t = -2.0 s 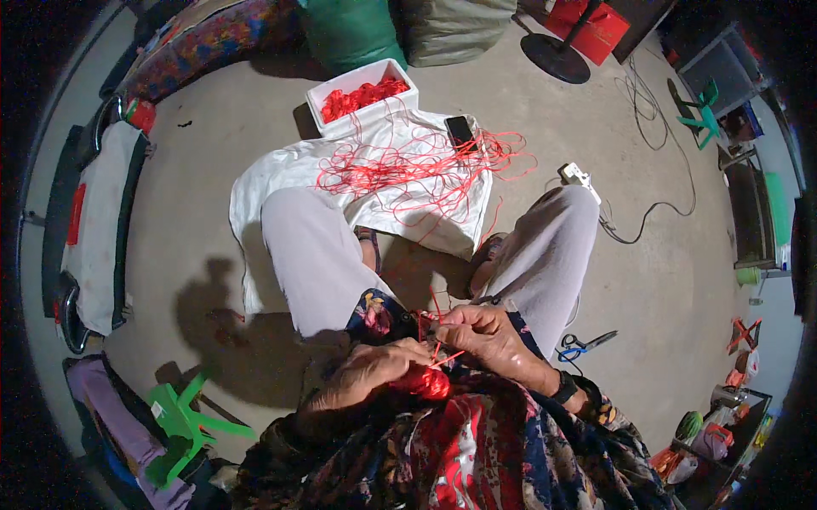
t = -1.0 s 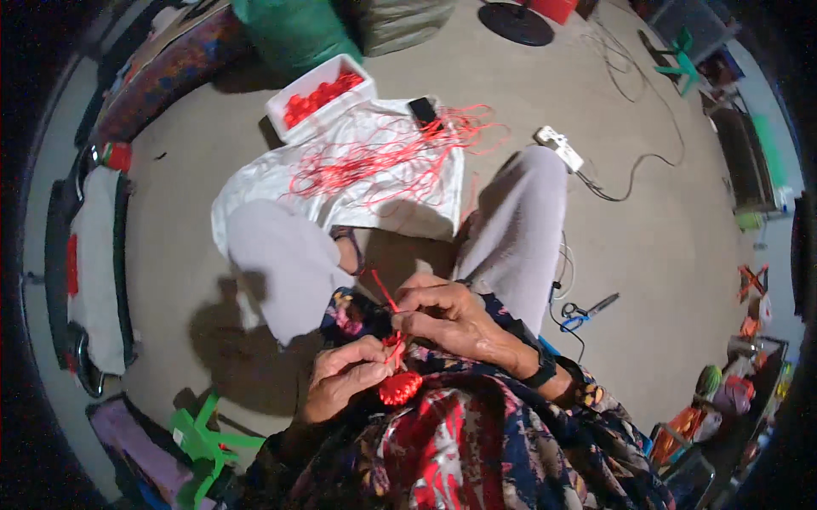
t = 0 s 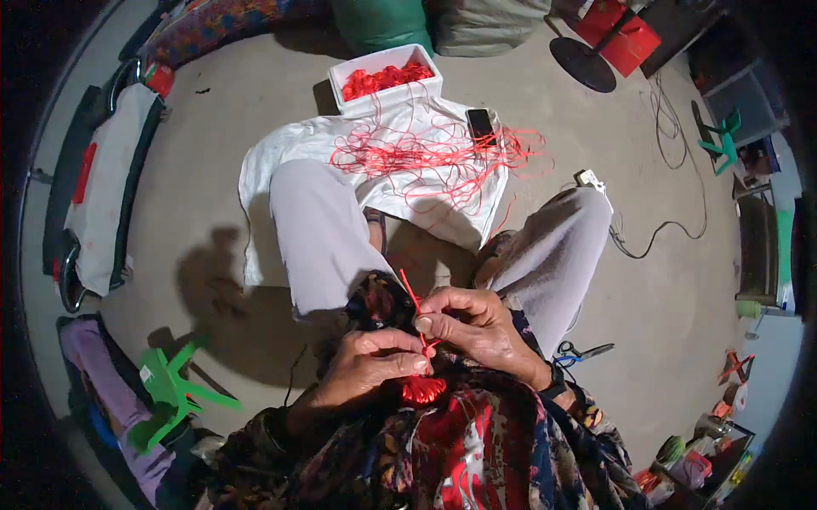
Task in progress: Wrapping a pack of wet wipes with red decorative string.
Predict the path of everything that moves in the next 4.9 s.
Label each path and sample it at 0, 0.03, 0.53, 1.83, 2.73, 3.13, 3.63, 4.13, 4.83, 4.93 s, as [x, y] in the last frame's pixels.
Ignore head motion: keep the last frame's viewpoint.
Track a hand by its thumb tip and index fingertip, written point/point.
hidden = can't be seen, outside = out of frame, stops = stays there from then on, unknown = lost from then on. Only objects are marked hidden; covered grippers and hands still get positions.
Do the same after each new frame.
left hand: [423, 361]/[425, 357] [424, 361]/[426, 357] [413, 349]/[416, 341] [413, 351]/[421, 350] [404, 350]/[404, 342] [414, 366]/[408, 335] [415, 366]/[406, 329] [420, 368]/[418, 354] [418, 357]/[413, 360] [411, 357]/[409, 361]
right hand: [425, 322]/[421, 317] [425, 322]/[421, 316] [428, 357]/[423, 348] [423, 321]/[423, 320] [419, 363]/[422, 358] [434, 358]/[431, 350] [451, 364]/[439, 349] [444, 360]/[440, 356] [427, 356]/[425, 349] [423, 356]/[419, 350]

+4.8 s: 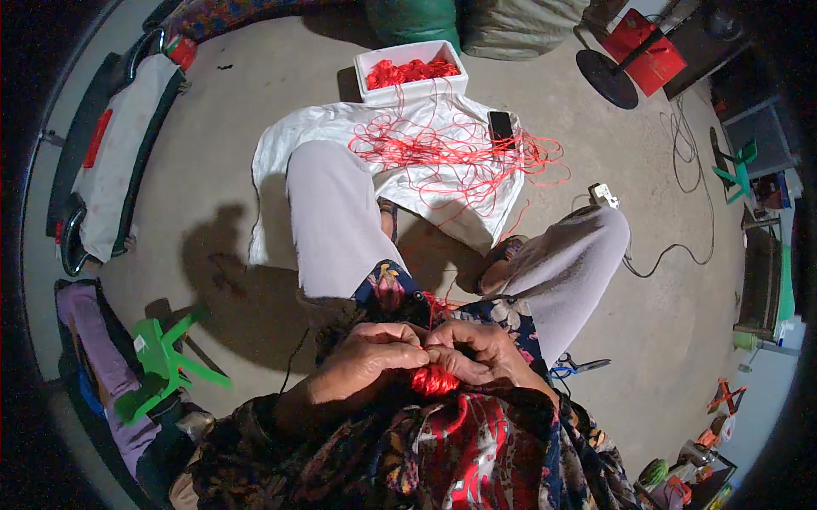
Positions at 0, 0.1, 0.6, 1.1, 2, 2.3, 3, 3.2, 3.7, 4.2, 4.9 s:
red string bundle: [433, 377] [431, 377] [425, 381] [425, 379] [423, 373] [422, 370] [428, 347] [430, 350] [438, 350] [443, 358] [442, 361]
left hand: [427, 356]/[420, 359] [419, 356]/[415, 360] [404, 360]/[409, 363] [404, 372]/[410, 369] [394, 343]/[407, 346] [392, 338]/[402, 342] [414, 324]/[417, 322] [414, 324]/[417, 325] [427, 332]/[432, 331] [447, 334]/[448, 332] [441, 345]/[443, 347]
right hand: [435, 356]/[433, 349] [430, 356]/[427, 350] [427, 361]/[434, 362] [435, 362]/[429, 355] [446, 379]/[435, 364] [453, 383]/[441, 368] [456, 375]/[443, 365] [458, 376]/[447, 367] [473, 383]/[459, 366] [482, 351]/[478, 335] [466, 333]/[458, 315]

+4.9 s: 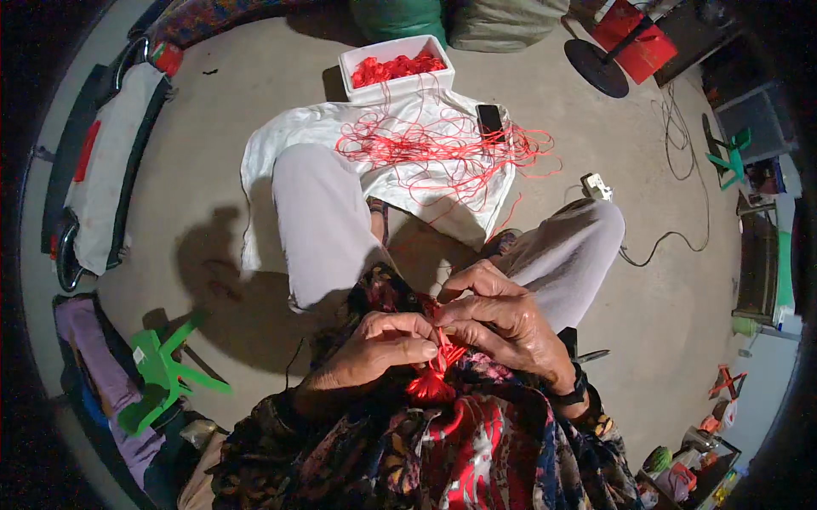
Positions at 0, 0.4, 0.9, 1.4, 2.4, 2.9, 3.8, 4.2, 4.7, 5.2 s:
left hand: [434, 349]/[437, 350] [442, 343]/[443, 351] [444, 345]/[439, 344] [445, 349]/[441, 350] [447, 342]/[443, 343] [441, 347]/[428, 337] [443, 350]/[432, 350] [441, 353]/[439, 354] [443, 356]/[437, 353] [451, 359]/[435, 353]
right hand: [459, 336]/[450, 318] [459, 324]/[455, 308] [459, 361]/[454, 353] [468, 338]/[465, 334] [479, 321]/[479, 317] [481, 338]/[473, 330] [462, 344]/[460, 332] [451, 353]/[443, 344] [451, 358]/[442, 350] [463, 350]/[461, 341]

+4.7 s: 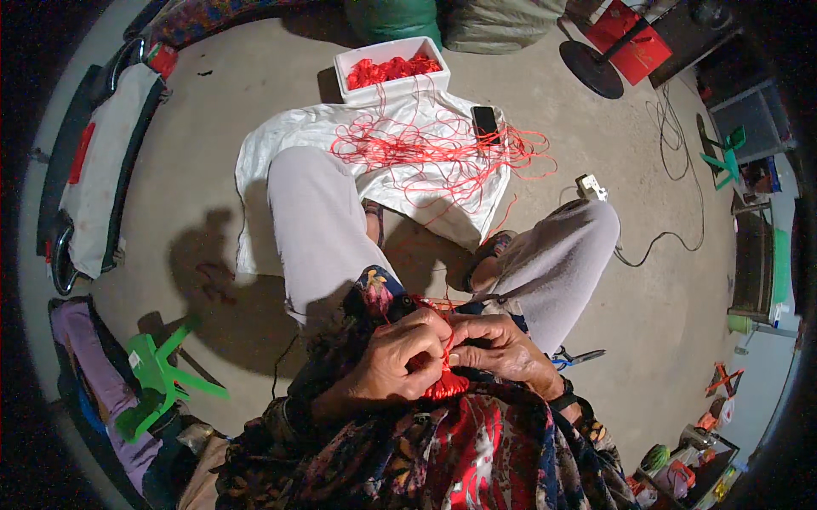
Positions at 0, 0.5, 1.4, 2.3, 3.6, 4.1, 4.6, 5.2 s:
red string bundle: [446, 377] [444, 372] [440, 359] [438, 312] [466, 192] [444, 196] [501, 169] [541, 89]
scissors with blue and black handles: [573, 358] [573, 358] [573, 358] [573, 358] [559, 368] [551, 374] [566, 360] [655, 269]
left hand: [442, 359]/[436, 357] [449, 362]/[434, 356] [427, 343]/[418, 341] [431, 284]/[434, 285] [476, 189]/[467, 195] [448, 185]/[439, 189] [508, 166]/[499, 175] [557, 83]/[550, 99]
right hand: [450, 360]/[441, 353] [462, 352]/[459, 344] [465, 377]/[463, 360] [472, 320]/[466, 329] [562, 356]/[557, 357] [542, 363]/[538, 368] [563, 349]/[564, 350] [663, 295]/[640, 280]

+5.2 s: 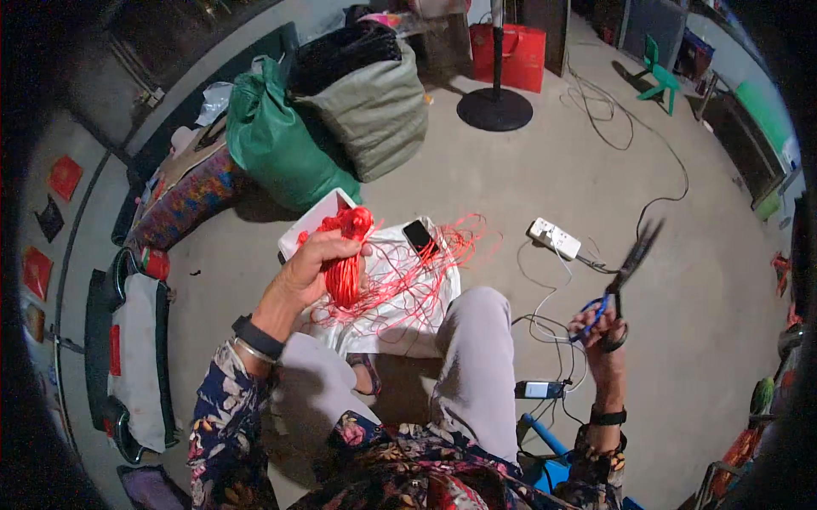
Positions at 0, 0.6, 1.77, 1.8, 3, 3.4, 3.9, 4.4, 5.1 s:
red string bundle: [346, 255] [347, 237] [425, 245] [426, 245] [514, 183] [497, 222] [236, 205] [174, 403] [162, 402]
scissors with blue and black handles: [615, 286] [432, 375] [477, 322] [477, 322] [602, 284] [552, 298] [589, 302] [611, 373] [601, 394]
left hand: [352, 243]/[365, 251] [351, 227]/[367, 228] [419, 247]/[441, 236] [421, 247]/[443, 235] [523, 180]/[533, 151] [503, 220]/[512, 201] [200, 204]/[226, 182] [158, 387]/[171, 387] [151, 390]/[153, 386]
right hand: [626, 316]/[596, 314] [489, 441]/[423, 429] [492, 408]/[462, 372] [491, 408]/[464, 373] [568, 402]/[573, 345] [541, 368]/[522, 359] [593, 310]/[585, 327] [602, 370]/[600, 386] [584, 397]/[580, 402]

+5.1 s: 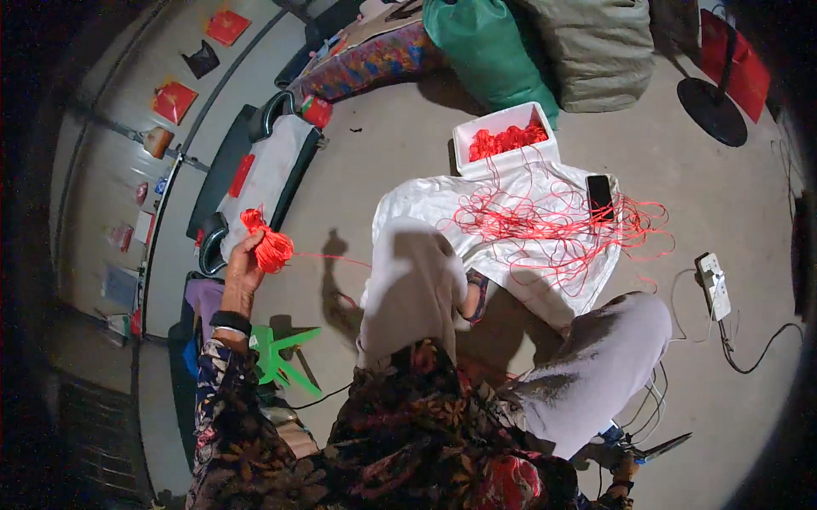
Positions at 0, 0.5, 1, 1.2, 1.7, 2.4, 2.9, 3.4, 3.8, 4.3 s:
red string bundle: [267, 244] [276, 216] [386, 191] [421, 198] [453, 249] [453, 235] [459, 137] hidden hidden hidden
scissors with blue and black handles: [642, 455] [642, 454] [597, 480] hidden hidden hidden hidden hidden hidden hidden
left hand: [259, 231]/[264, 227] [259, 205]/[266, 195] [344, 184]/[367, 169] [374, 202]/[398, 184] [393, 220]/[421, 212] [398, 226]/[410, 215] [379, 249]/[382, 240] [357, 246]/[361, 242] [361, 242]/[365, 238] [360, 239]/[362, 234]
right hand: [631, 447]/[625, 447] [629, 448]/[626, 450] [729, 292]/[727, 270] [440, 262]/[477, 174] [431, 263]/[431, 263] [444, 252]/[457, 242] [492, 169]/[508, 145] [506, 351]/[511, 347] [502, 350]/[507, 347] [500, 346]/[507, 347]

